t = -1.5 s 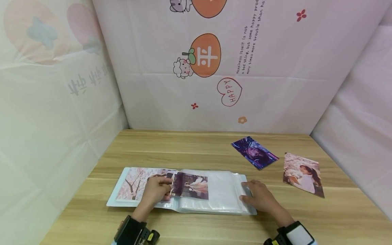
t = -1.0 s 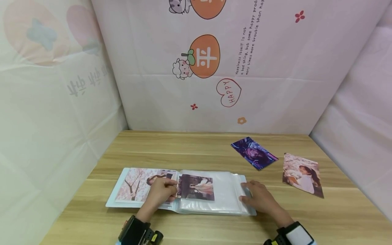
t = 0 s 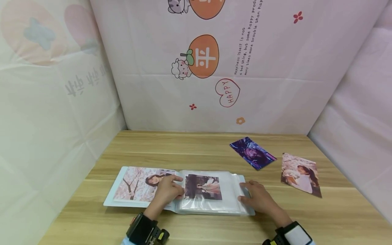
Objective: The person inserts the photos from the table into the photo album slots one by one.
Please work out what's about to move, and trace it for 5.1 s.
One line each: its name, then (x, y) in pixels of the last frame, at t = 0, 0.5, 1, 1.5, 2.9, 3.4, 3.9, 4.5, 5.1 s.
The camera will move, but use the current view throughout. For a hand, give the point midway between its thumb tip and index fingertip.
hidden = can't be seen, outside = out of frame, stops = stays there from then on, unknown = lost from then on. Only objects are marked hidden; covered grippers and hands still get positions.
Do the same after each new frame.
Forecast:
small dark portrait photo: (203, 187) (200, 188) (201, 187) (198, 190) (198, 177) (196, 173) (187, 167) (169, 172) (162, 178)
left hand: (187, 186) (185, 184) (204, 206) (201, 211) (205, 191) (204, 185) (188, 172) (167, 168) (139, 175)

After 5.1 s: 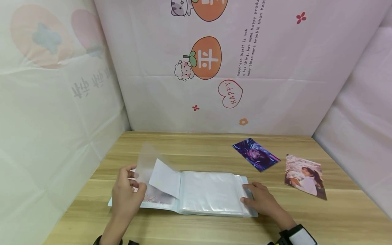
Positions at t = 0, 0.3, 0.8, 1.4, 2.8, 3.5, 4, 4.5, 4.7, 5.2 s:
small dark portrait photo: (165, 179) (164, 182) (160, 185) (156, 185) stops
purple neon portrait photo: (257, 154) (257, 154) (257, 154) (257, 154) (257, 154) (256, 154) (255, 155) (254, 156) (248, 159) (247, 160)
left hand: (142, 176) (136, 182) (131, 190) (135, 207) (134, 210) stops
right hand: (247, 193) (246, 193) (247, 193) (246, 193) (259, 174) (268, 169) unknown

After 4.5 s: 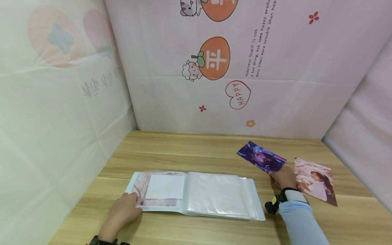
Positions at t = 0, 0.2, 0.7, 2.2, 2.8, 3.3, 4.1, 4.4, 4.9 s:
purple neon portrait photo: (262, 158) (255, 161) (254, 162) (246, 155) (229, 182) (227, 191) (206, 212) (205, 213) (205, 216)
left hand: (141, 209) (141, 209) (142, 209) (146, 204) (145, 205) (151, 192) (193, 174) (195, 182) (196, 184)
right hand: (277, 175) (279, 178) (278, 176) (274, 160) (256, 166) (251, 170) (225, 181) (222, 183) (218, 186)

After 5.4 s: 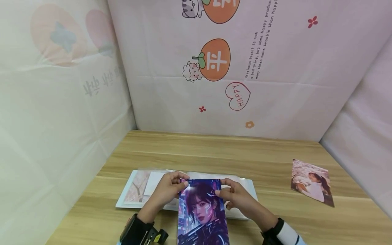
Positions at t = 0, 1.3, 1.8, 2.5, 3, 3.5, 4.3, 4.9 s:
purple neon portrait photo: (203, 212) (206, 186) (217, 182) (216, 182) (210, 185) (206, 187) (204, 190) (207, 186)
left hand: (193, 182) (182, 183) (169, 186) (154, 198) stops
right hand: (220, 189) (234, 192) (245, 178) (241, 175) (234, 176) (231, 179) (229, 180) (230, 176)

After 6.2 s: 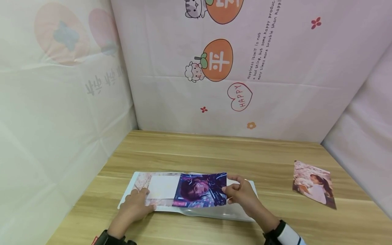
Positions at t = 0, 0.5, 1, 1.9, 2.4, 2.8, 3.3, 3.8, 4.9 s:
purple neon portrait photo: (201, 190) (201, 190) (194, 190) (185, 192) (179, 192) (173, 192) (166, 192) (158, 191) (156, 191)
right hand: (229, 183) (228, 183) (221, 182) (214, 185) (208, 188) (204, 188) (197, 189) (187, 193) (191, 189)

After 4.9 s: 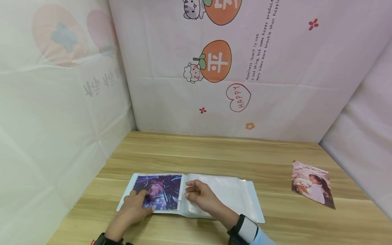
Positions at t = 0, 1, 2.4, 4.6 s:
left hand: (155, 202) (156, 202) (189, 219) (189, 221)
right hand: (190, 190) (243, 197) (245, 202) unknown

